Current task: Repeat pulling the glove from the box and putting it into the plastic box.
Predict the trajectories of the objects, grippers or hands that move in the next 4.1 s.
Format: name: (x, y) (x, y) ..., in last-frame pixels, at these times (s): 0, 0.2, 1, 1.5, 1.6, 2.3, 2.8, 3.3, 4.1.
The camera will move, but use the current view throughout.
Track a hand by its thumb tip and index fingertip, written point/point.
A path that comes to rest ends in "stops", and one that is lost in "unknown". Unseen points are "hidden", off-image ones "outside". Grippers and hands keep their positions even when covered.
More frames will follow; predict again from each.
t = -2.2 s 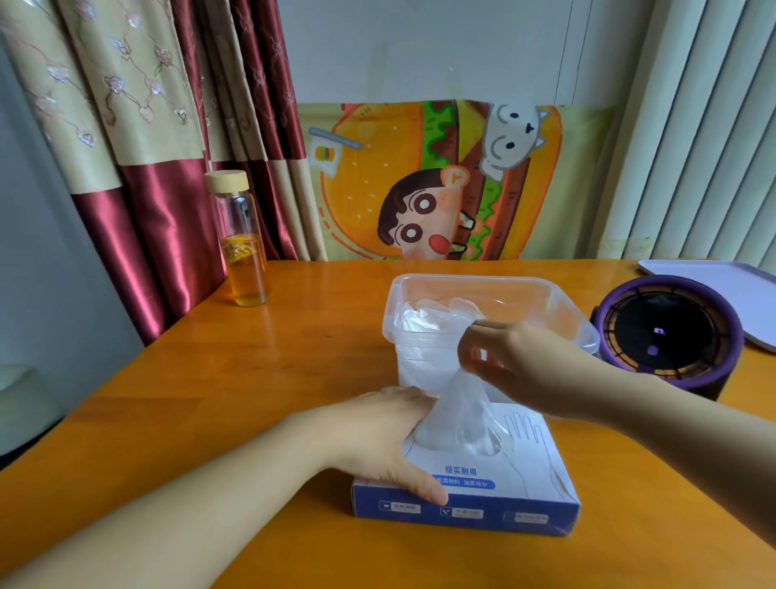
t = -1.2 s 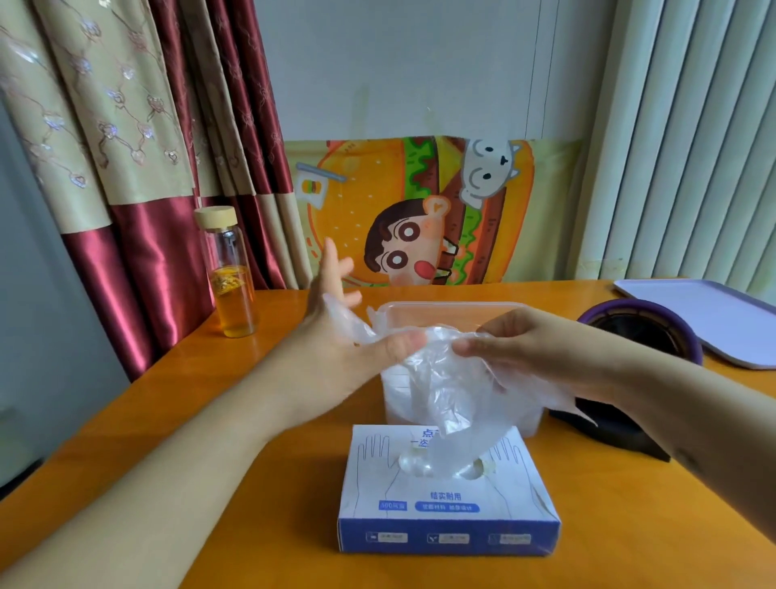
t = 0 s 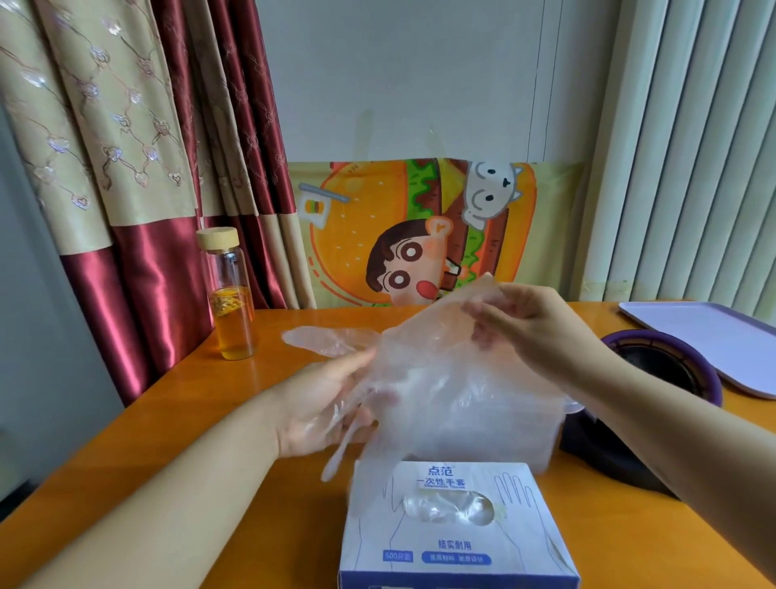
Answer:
clear disposable plastic glove: (418, 383) (414, 401) (407, 365) (432, 358) (438, 366) (473, 380) (454, 383) stops
clear disposable plastic glove: hidden hidden hidden hidden hidden hidden hidden (424, 510) (442, 500)
blue and white glove box: (453, 531) (453, 531) (453, 531) (453, 531) (453, 531) (453, 531) (453, 531) (454, 548) (457, 542)
left hand: (383, 348)/(412, 371) (302, 303)/(301, 307) (386, 319)/(414, 323) (363, 272)/(366, 272) (400, 270)/(405, 267) (435, 408)/(459, 396) (467, 365)/(475, 340) (446, 563)/(453, 457) (448, 565)/(449, 468)
right hand: (464, 300)/(462, 320) (443, 309)/(454, 325) (443, 327)/(443, 339) (477, 352)/(460, 315) (485, 361)/(468, 322) (482, 399)/(470, 365) (468, 363)/(458, 333) (456, 512)/(417, 500) (427, 462)/(416, 453)

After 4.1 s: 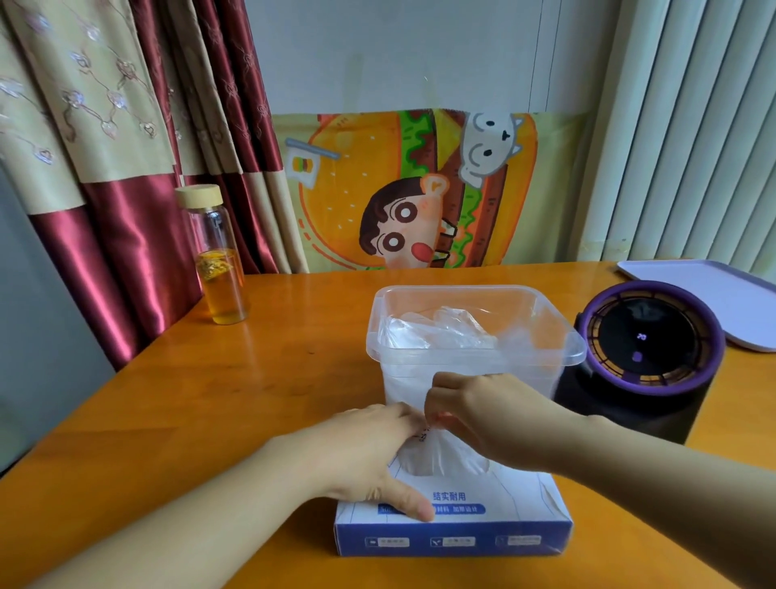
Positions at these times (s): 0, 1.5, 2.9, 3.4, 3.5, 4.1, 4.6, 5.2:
clear disposable plastic glove: (439, 453) (458, 397) (428, 353) (436, 350) (440, 352) (488, 358) (523, 300) (508, 288)
clear disposable plastic glove: hidden hidden hidden hidden hidden (454, 447) (455, 440) (466, 430)
blue and white glove box: (453, 492) (456, 489) (448, 476) stops
left hand: (445, 513)/(446, 423) (452, 515)/(446, 426) (387, 311)/(412, 316) (387, 320)/(413, 332) (382, 336)/(402, 340) (465, 384)/(475, 362) (444, 396)/(469, 388) (471, 358)/(476, 339)
right hand: (424, 416)/(412, 408) (474, 308)/(467, 311) (484, 335)/(475, 350) (472, 322)/(468, 331) (487, 309)/(482, 325) (514, 317)/(486, 326) (573, 216)/(548, 215) (551, 180)/(529, 186)

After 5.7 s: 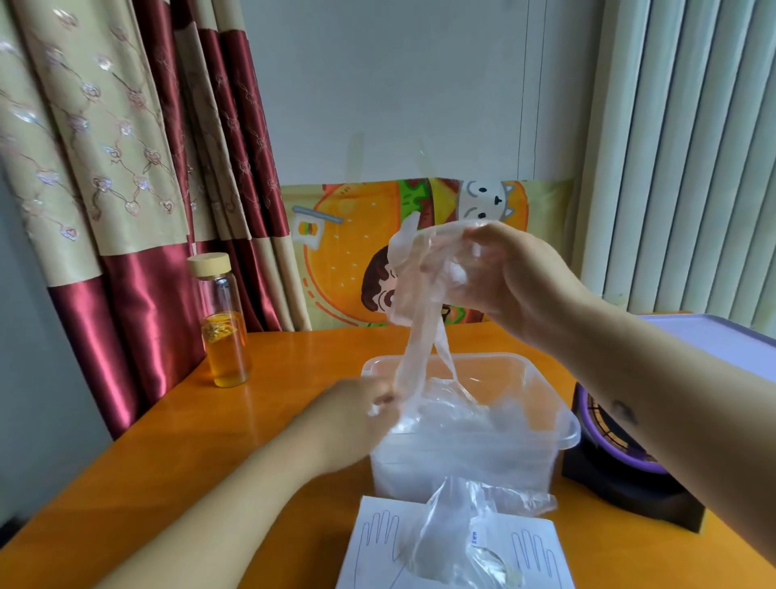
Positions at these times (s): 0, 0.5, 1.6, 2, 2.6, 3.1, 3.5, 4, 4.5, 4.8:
clear disposable plastic glove: (424, 310) (424, 364) (347, 398) (435, 398) (470, 412) (456, 420) (462, 431) (462, 431) (462, 431) hidden
clear disposable plastic glove: (458, 516) (458, 516) (458, 516) (458, 516) (458, 516) (458, 516) (458, 516) (454, 532) (438, 480) (438, 446)
left hand: (402, 395)/(409, 408) (424, 310)/(439, 282) (261, 286)/(269, 283) (434, 399)/(420, 376) (426, 437)/(443, 416) (416, 435)/(437, 419) (444, 453)/(449, 441) (453, 540)/(451, 501) (423, 410)/(428, 420) (352, 335)/(367, 342)
right hand: (458, 245)/(428, 240) (437, 271)/(410, 277) (428, 368)/(396, 317) (474, 388)/(444, 345) (505, 404)/(491, 383) (481, 449)/(458, 404) (480, 497)/(451, 465) (463, 515)/(434, 483) (452, 485)/(454, 477) (460, 423)/(451, 415)

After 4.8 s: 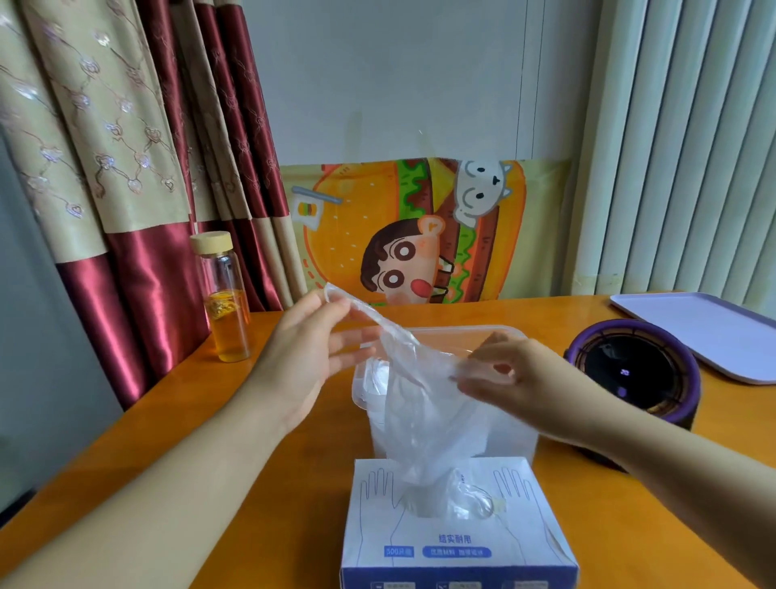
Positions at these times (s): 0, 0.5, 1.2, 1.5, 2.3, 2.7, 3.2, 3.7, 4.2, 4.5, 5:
clear disposable plastic glove: (430, 401) (472, 388) (410, 366) (369, 415) (445, 371) (464, 383) (450, 387) (422, 390) stops
clear disposable plastic glove: hidden hidden (447, 494) (447, 494) (447, 494) (447, 494) (447, 494) (447, 494) (436, 501) (447, 476) (446, 484)
left hand: (350, 299)/(365, 306) (388, 291)/(350, 235) (393, 330)/(400, 333) (312, 379)/(304, 396) (439, 366)/(438, 345) (434, 393)/(446, 385) (417, 410)/(437, 403) (427, 366)/(442, 363) (454, 552)/(455, 458) (458, 551)/(459, 460) (458, 548)/(459, 465)
right hand: (451, 380)/(443, 374) (446, 322)/(431, 330) (438, 310)/(431, 311) (396, 353)/(359, 331) (460, 346)/(460, 319) (489, 381)/(489, 356) (472, 418)/(466, 393) (453, 409)/(439, 395) (428, 471)/(422, 472) (446, 415)/(432, 417) (431, 440)/(428, 439)

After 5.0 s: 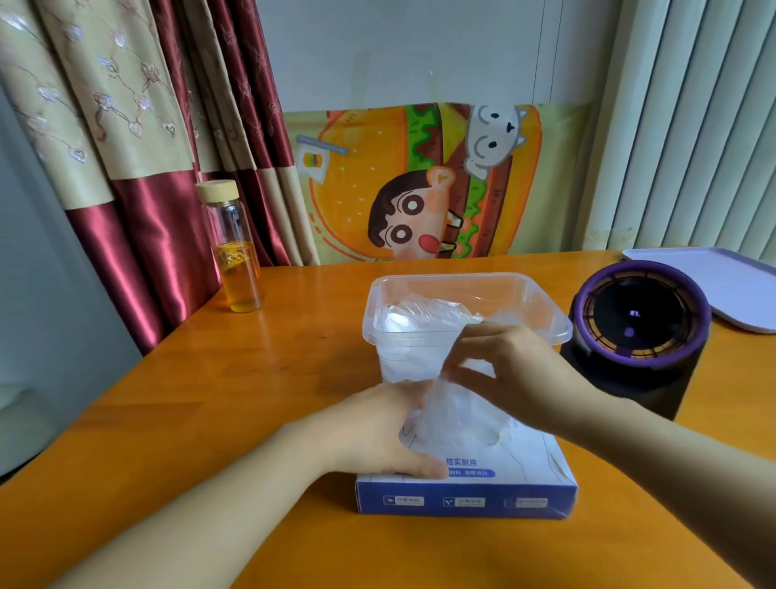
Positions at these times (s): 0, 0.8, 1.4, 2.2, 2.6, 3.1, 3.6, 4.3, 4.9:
clear disposable plastic glove: (455, 413) (471, 387) (484, 354) (462, 277) (420, 244) (389, 278) (390, 286) (469, 328) (461, 328)
blue and white glove box: (464, 459) (465, 460) (462, 458) (450, 427) stops
left hand: (465, 467)/(466, 398) (462, 470)/(466, 398) (464, 471)/(466, 391) (418, 207)/(431, 197) (389, 209)/(401, 197) (321, 261)/(326, 263) (277, 239)/(281, 241) (435, 337)/(448, 328) (432, 340)/(446, 332)
right hand: (441, 372)/(438, 371) (478, 344)/(468, 319) (494, 239)/(487, 257) (419, 166)/(429, 136) (420, 216)/(409, 211) (403, 214)/(371, 193) (424, 243)/(406, 211) (486, 322)/(504, 302) (481, 343)/(476, 329)

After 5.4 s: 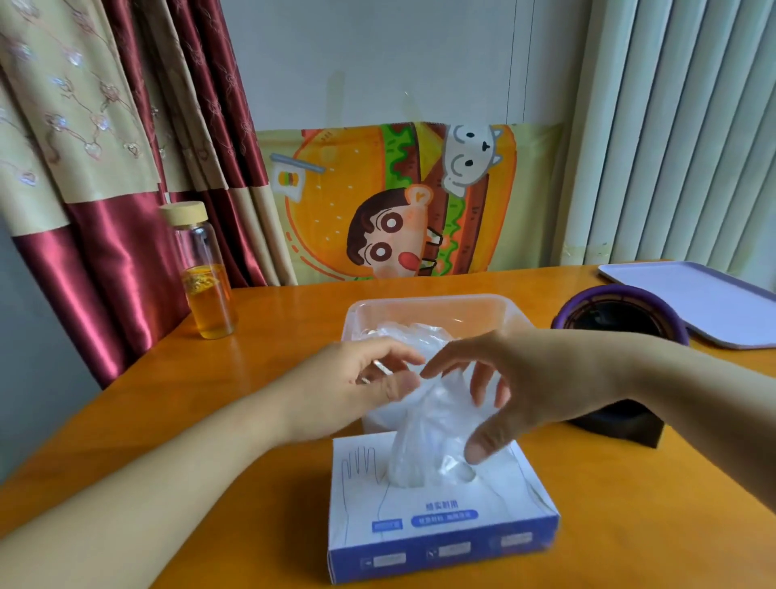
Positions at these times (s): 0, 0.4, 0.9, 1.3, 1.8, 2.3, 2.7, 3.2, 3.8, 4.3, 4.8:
clear disposable plastic glove: (434, 437) (444, 432) (472, 353) (482, 373) (394, 327) (337, 352) (332, 338) (387, 334) (439, 329) (436, 358) (444, 355)
blue and white glove box: (439, 500) (447, 492) (447, 492) (439, 463) stops
left hand: (433, 382)/(436, 359) (449, 497)/(449, 426) (439, 484)/(432, 386) (450, 338)/(454, 308) (354, 302)/(370, 295) (304, 324)/(304, 325) (256, 293)/(264, 294) (352, 322)/(369, 320) (433, 348)/(419, 329) (408, 381)/(418, 362) (424, 354)/(421, 357)
right hand: (456, 451)/(407, 374) (451, 376)/(430, 377) (454, 250)/(452, 273) (410, 323)/(413, 314) (419, 263)/(420, 234) (329, 289)/(290, 291) (335, 271)/(317, 225) (416, 306)/(412, 262) (472, 333)/(463, 280) (455, 372)/(440, 339) (462, 388)/(450, 351)

